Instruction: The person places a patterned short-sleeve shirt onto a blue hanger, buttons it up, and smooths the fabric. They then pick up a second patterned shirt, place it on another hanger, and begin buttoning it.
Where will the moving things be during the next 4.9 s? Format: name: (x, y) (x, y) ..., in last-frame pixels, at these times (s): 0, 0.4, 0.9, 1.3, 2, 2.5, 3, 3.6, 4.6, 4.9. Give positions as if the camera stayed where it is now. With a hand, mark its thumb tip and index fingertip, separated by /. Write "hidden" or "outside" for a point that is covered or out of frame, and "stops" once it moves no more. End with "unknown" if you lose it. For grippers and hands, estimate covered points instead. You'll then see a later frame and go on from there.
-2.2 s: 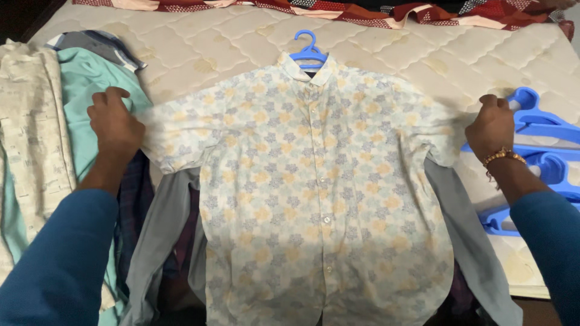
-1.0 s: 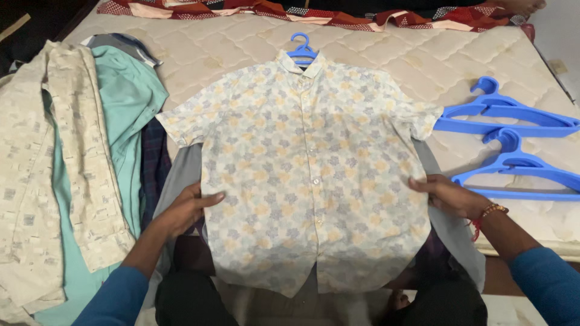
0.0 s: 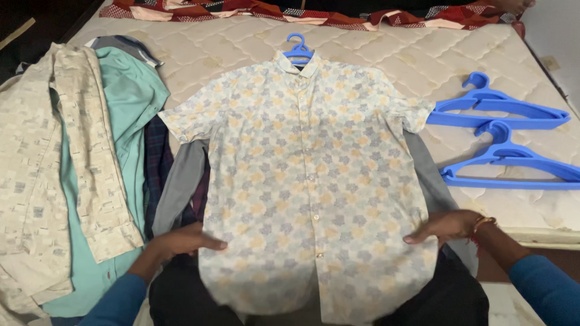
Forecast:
cream patterned long-sleeve shirt: (47, 168) (47, 168) (47, 168) (47, 168) (47, 168) (47, 168) (47, 168) (47, 168) (51, 179) (32, 185)
left hand: (221, 246)/(212, 246) (221, 224)/(193, 243) (250, 179)/(243, 151) (228, 153)/(211, 143) (222, 147)/(205, 135) (244, 151)/(234, 124) (185, 171)/(177, 141) (79, 175)/(53, 138) outside (73, 167)/(64, 157)
right hand: (410, 235)/(418, 239) (434, 234)/(449, 233) (373, 188)/(376, 158) (383, 167)/(403, 169) (406, 145)/(422, 136) (348, 154)/(358, 127) (302, 175)/(304, 146) (164, 149)/(163, 111) (114, 158)/(114, 125) (116, 117)/(128, 116)

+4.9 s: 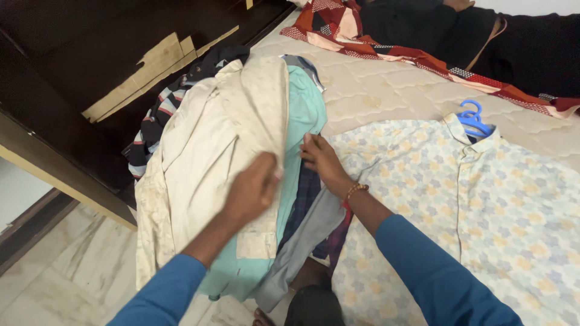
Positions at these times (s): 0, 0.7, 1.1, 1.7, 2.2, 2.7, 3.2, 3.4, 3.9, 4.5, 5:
cream patterned long-sleeve shirt: (213, 168) (240, 196) (233, 194) (243, 198) (289, 229) (359, 240) (536, 266) (541, 281) (454, 281) (480, 295) (454, 227)
left hand: (275, 176)/(273, 165) (263, 148)/(233, 125) (277, 156)/(276, 160) (324, 169)/(321, 160) (337, 211)/(315, 196) (391, 196)/(394, 213) outside outside (432, 163)/(418, 159) (435, 167)/(436, 177) (424, 100)/(413, 81)
right hand: (305, 136)/(305, 135) (314, 217)/(298, 208) (312, 199)/(322, 217) (342, 181)/(332, 165) (454, 190)/(428, 187) (566, 197)/(530, 188) outside outside outside outside outside

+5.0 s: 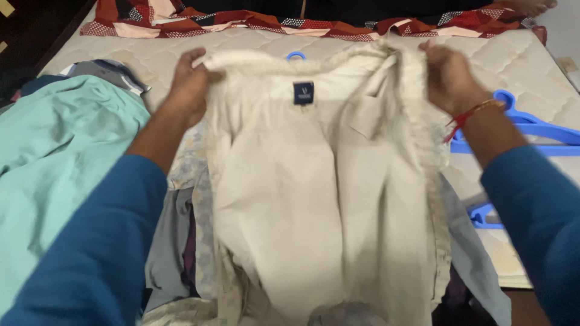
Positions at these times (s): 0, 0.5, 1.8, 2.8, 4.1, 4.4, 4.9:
cream patterned long-sleeve shirt: (317, 186) (315, 211) (336, 235) (323, 228) (307, 213) (305, 212) (302, 216)
left hand: (220, 74)/(206, 53) (231, 167)/(212, 164) (276, 202)/(268, 176) (217, 206)/(219, 193) (173, 173)/(159, 179) (169, 180)/(151, 172) (160, 227)/(147, 247)
right hand: (425, 50)/(411, 56) (380, 142)/(397, 116) (330, 214)/(323, 212) (336, 202)/(335, 190) (299, 205)/(299, 200) (210, 244)/(210, 233) (207, 232)/(205, 220)

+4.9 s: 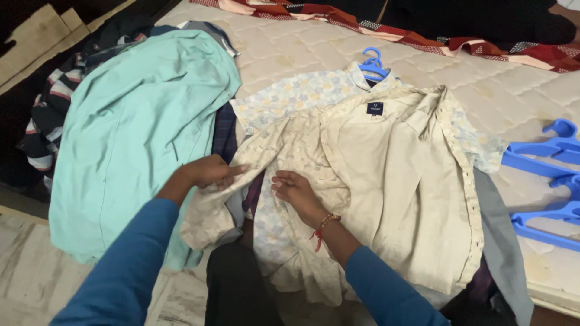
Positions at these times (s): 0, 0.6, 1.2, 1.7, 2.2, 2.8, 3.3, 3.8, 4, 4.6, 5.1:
left hand: (243, 170)/(225, 187) (228, 148)/(229, 159) (216, 132)/(232, 144) (211, 195)/(209, 204) (196, 200)/(192, 208) (252, 145)/(244, 146) (303, 121)/(304, 121) (311, 105)/(304, 108) (303, 84)/(303, 85) (317, 83)/(316, 75) (338, 66)/(332, 67)
right hand: (279, 184)/(276, 176) (258, 190)/(258, 169) (261, 166)/(256, 163) (284, 160)/(259, 159) (249, 181)/(234, 183) (305, 144)/(302, 146) (369, 155)/(369, 154) (364, 161)/(364, 156) (361, 159)/(360, 154) (345, 187)/(348, 158) (356, 155)/(352, 146)

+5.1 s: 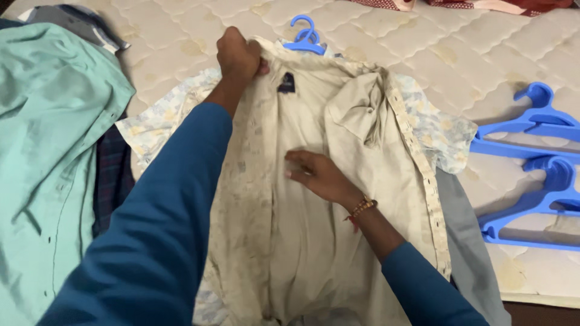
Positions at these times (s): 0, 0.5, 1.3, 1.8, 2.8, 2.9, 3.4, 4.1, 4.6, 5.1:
cream patterned long-sleeve shirt: (313, 195) (307, 199) (288, 214) (283, 201) (279, 204) (280, 205) (284, 210) (285, 200) (283, 206) (287, 203)
left hand: (253, 44)/(246, 45) (285, 107)/(285, 70) (347, 179)/(337, 178) (244, 171)/(246, 169) (309, 179)/(288, 154) (305, 180)/(286, 156) (296, 181)/(293, 152) (315, 163)/(317, 154) (314, 178)/(320, 156) (365, 198)/(360, 204)
right hand: (287, 174)/(284, 158) (393, 159)/(394, 144) (343, 233)/(335, 221) (404, 219)/(408, 207) (379, 184)/(373, 192) (394, 178)/(386, 186) (482, 166)/(485, 195) (424, 205)/(435, 200) (454, 232)/(462, 225) (410, 207)/(410, 216)

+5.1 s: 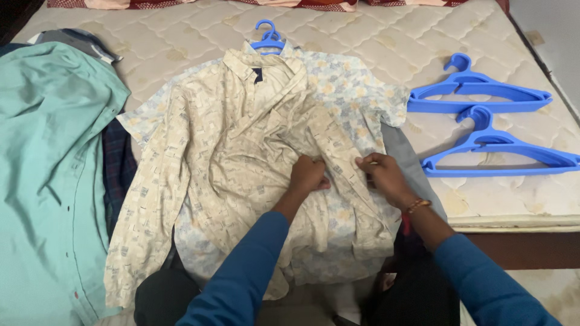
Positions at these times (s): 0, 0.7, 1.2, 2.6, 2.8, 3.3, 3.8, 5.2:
cream patterned long-sleeve shirt: (258, 172) (263, 174) (264, 175) (266, 179) (266, 179) (265, 179) (259, 184) (258, 174)
left hand: (323, 160)/(321, 168) (342, 155)/(372, 159) (379, 183)/(411, 197) (241, 180)/(243, 168) (170, 193)/(158, 177) (137, 236)/(123, 248) (116, 248)/(142, 253) (232, 200)/(221, 209)
right hand: (356, 160)/(359, 168) (402, 145)/(410, 149) (427, 189)/(401, 195) (330, 181)/(331, 170) (283, 193)/(284, 184) (206, 244)/(209, 237) (161, 263)/(148, 274) (264, 213)/(272, 190)

